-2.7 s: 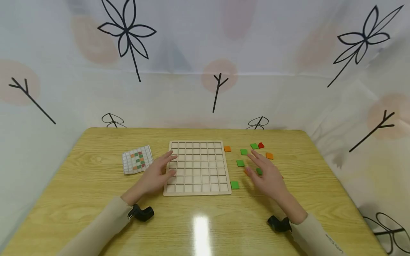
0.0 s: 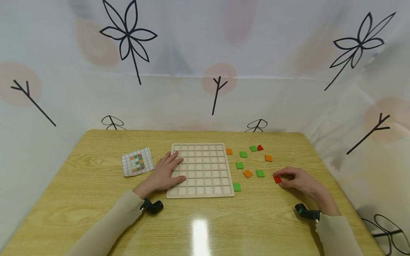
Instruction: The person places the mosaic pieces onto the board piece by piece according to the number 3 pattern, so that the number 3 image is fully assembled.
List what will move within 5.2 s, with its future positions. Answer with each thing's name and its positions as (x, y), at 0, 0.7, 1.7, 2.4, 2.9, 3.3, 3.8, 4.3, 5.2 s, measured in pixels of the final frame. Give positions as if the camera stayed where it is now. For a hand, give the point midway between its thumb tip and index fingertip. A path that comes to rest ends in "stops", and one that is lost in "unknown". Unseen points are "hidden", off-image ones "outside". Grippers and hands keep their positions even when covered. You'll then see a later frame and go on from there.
red mosaic tile with cut corner: (277, 179) (278, 178) (237, 157) (210, 151) (208, 153) stops
right hand: (282, 180) (282, 179) (241, 158) (214, 153) (211, 154) (210, 154) (210, 153) (218, 151) (257, 160)

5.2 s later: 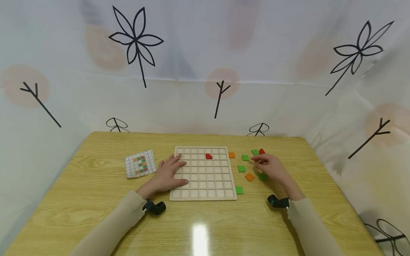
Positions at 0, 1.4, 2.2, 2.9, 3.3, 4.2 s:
green square mosaic tile: (263, 177) (263, 177) (261, 175) (252, 168) (235, 164) (215, 158)
right hand: (259, 163) (269, 177) (266, 176) (257, 169) (241, 165) (220, 158)

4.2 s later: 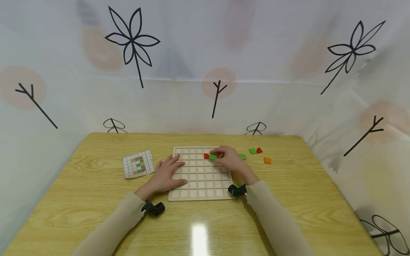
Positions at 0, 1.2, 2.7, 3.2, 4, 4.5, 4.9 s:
green square mosaic tile: (213, 157) (202, 156) stops
right hand: (218, 158) (206, 156) (205, 157) (206, 155) (232, 152) (235, 153) (235, 153)

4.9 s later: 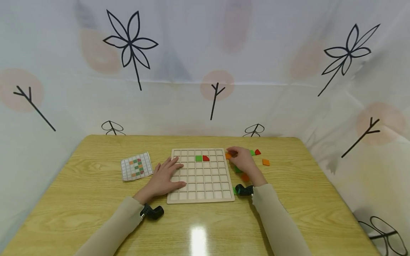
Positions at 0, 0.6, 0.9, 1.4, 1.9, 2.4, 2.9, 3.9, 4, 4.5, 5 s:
orange square mosaic tile: (229, 156) (229, 156) (228, 156) (217, 156) (202, 156) (193, 158) stops
right hand: (234, 155) (233, 155) (231, 156) (220, 156) (206, 156) (197, 158) (195, 159) (196, 159) (196, 159) (201, 152) (218, 151)

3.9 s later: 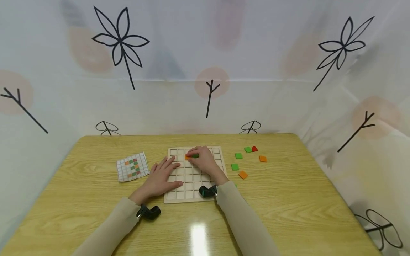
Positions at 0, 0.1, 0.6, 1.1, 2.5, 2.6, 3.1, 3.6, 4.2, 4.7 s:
green square mosaic tile: (238, 156) (238, 156) (238, 156) (238, 156) (238, 156) (238, 156) (239, 156) (241, 157) (233, 155) (218, 158)
right hand: (192, 158) (192, 158) (197, 151) (215, 150) (243, 156) (243, 157) (242, 156) (245, 156) (237, 156) (221, 158)

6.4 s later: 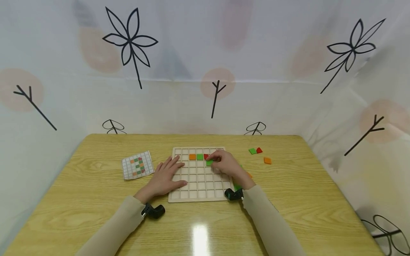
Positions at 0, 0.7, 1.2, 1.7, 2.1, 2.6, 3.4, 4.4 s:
right hand: (215, 164) (214, 164) (214, 164) (219, 159) (235, 159) (250, 165) (253, 174) (253, 176)

